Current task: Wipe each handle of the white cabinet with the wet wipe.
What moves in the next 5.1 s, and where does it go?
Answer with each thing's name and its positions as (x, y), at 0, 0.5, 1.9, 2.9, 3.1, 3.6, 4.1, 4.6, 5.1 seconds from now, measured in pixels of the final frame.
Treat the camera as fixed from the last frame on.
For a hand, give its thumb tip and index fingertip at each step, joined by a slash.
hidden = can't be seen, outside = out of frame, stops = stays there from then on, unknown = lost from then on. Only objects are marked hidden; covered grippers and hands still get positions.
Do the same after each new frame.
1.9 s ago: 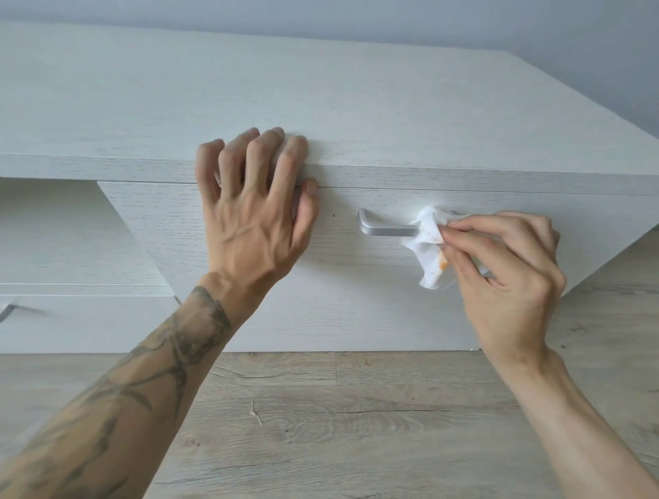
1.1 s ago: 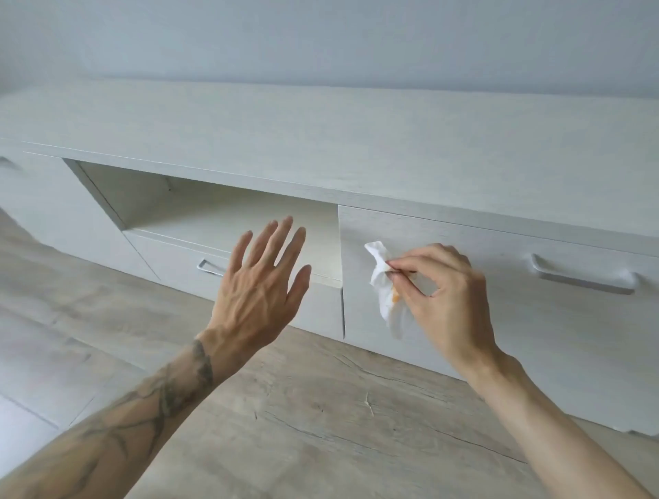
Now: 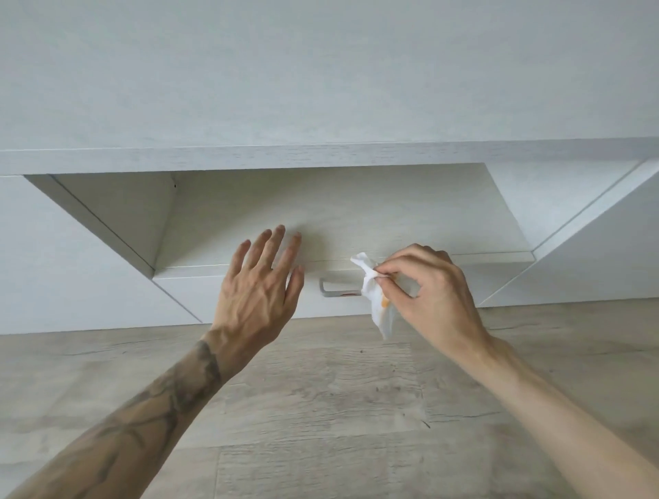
stained white wet wipe: (376, 292) (362, 294) (333, 288) (341, 302) (342, 298) (326, 295) (315, 284) stops
left hand: (297, 266)/(290, 233) (299, 269)/(291, 235) (284, 269)/(278, 238) stops
right hand: (383, 278)/(382, 276) (364, 299)/(371, 289) (345, 292)/(345, 288) (360, 290)/(357, 285) (354, 301)/(350, 286) (340, 294)/(339, 287) (327, 289)/(325, 290) (325, 286)/(322, 288) (323, 284)/(320, 287)

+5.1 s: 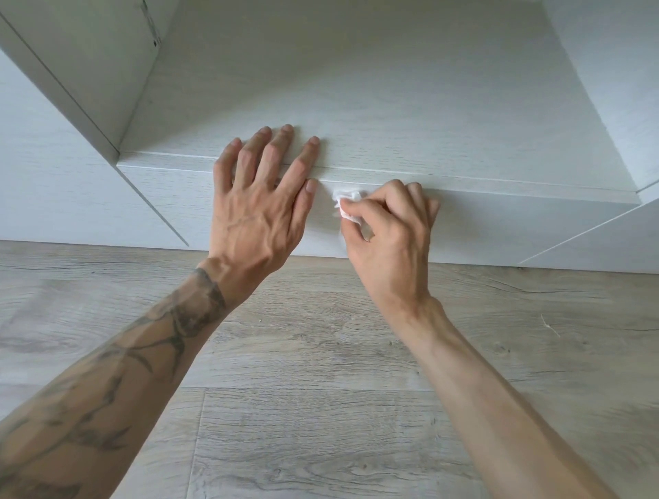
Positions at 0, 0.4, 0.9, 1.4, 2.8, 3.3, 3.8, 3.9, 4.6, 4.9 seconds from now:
stained white wet wipe: (347, 200) (344, 197) (412, 229) (410, 238) (337, 208) (409, 228) (385, 219) (343, 213) outside hidden
left hand: (305, 177)/(301, 134) (306, 177)/(302, 135) (306, 177)/(302, 135) (306, 177)/(302, 135) (307, 176)/(301, 133) (305, 179)/(303, 136) (272, 211)/(263, 163) (230, 230)/(222, 171) unknown
right hand: (354, 204)/(350, 208) (354, 203)/(349, 208) (431, 228)/(433, 217) (440, 236)/(440, 214) (346, 214)/(344, 209) (427, 233)/(431, 218) (410, 213)/(408, 199) (365, 203)/(360, 188) unknown

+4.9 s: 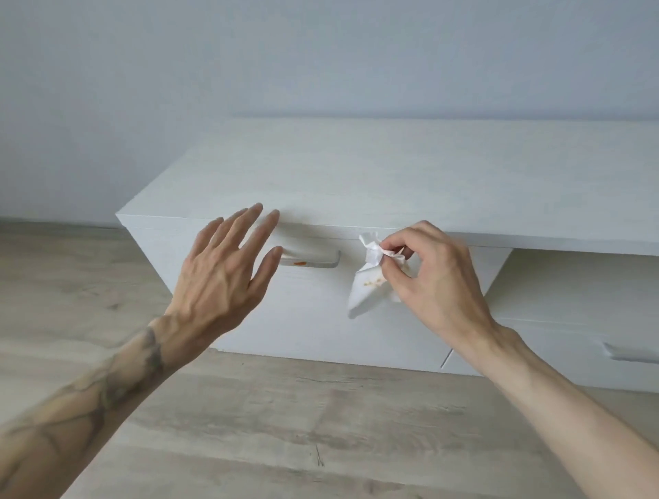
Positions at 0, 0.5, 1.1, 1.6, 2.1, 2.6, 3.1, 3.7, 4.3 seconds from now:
stained white wet wipe: (370, 278) (315, 292) (314, 286) (299, 276) (300, 278) (286, 284) (272, 279) (271, 277) (281, 264)
left hand: (273, 246)/(269, 211) (238, 239)/(238, 205) (241, 239)/(236, 206) (247, 237)/(238, 207) stops
right hand: (391, 261)/(385, 255) (338, 276)/(324, 260) (328, 269)/(330, 262) (307, 263)/(309, 261) (307, 263)/(310, 262) (298, 264)/(301, 265) (283, 260)/(286, 263) (283, 256)/(281, 263) (282, 253)/(277, 260)

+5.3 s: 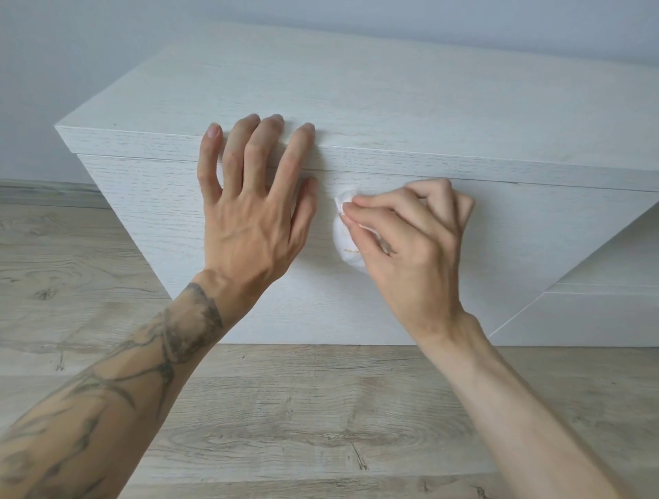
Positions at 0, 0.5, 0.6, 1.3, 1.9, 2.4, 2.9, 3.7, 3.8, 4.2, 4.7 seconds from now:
stained white wet wipe: (346, 237) (351, 240) (342, 239) (352, 228) (363, 233) (432, 234) (431, 238) (420, 243) (420, 245) (416, 247) (349, 239)
right hand: (354, 205)/(354, 211) (365, 209)/(363, 214) (355, 201)/(350, 208) (377, 202)/(368, 188) (380, 213)/(377, 208) (462, 216)/(458, 202) (448, 225)/(448, 207) (442, 229)/(445, 219) (442, 229)/(446, 218) (440, 225)/(449, 212) (369, 213)/(365, 212)

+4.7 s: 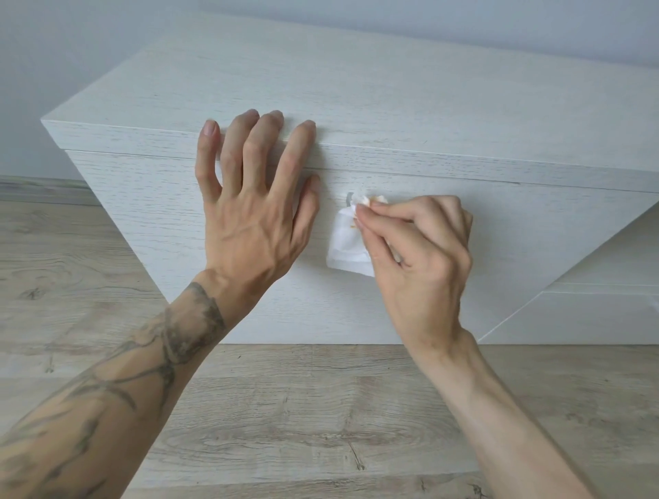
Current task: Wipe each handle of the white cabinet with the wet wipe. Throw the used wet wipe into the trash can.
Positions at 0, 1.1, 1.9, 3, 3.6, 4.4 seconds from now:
stained white wet wipe: (350, 239) (552, 176) hidden hidden hidden outside
left hand: (296, 171)/(285, 123) (362, 102)/(336, 69) unknown
right hand: (371, 212)/(367, 211) (585, 148)/(590, 137) unknown

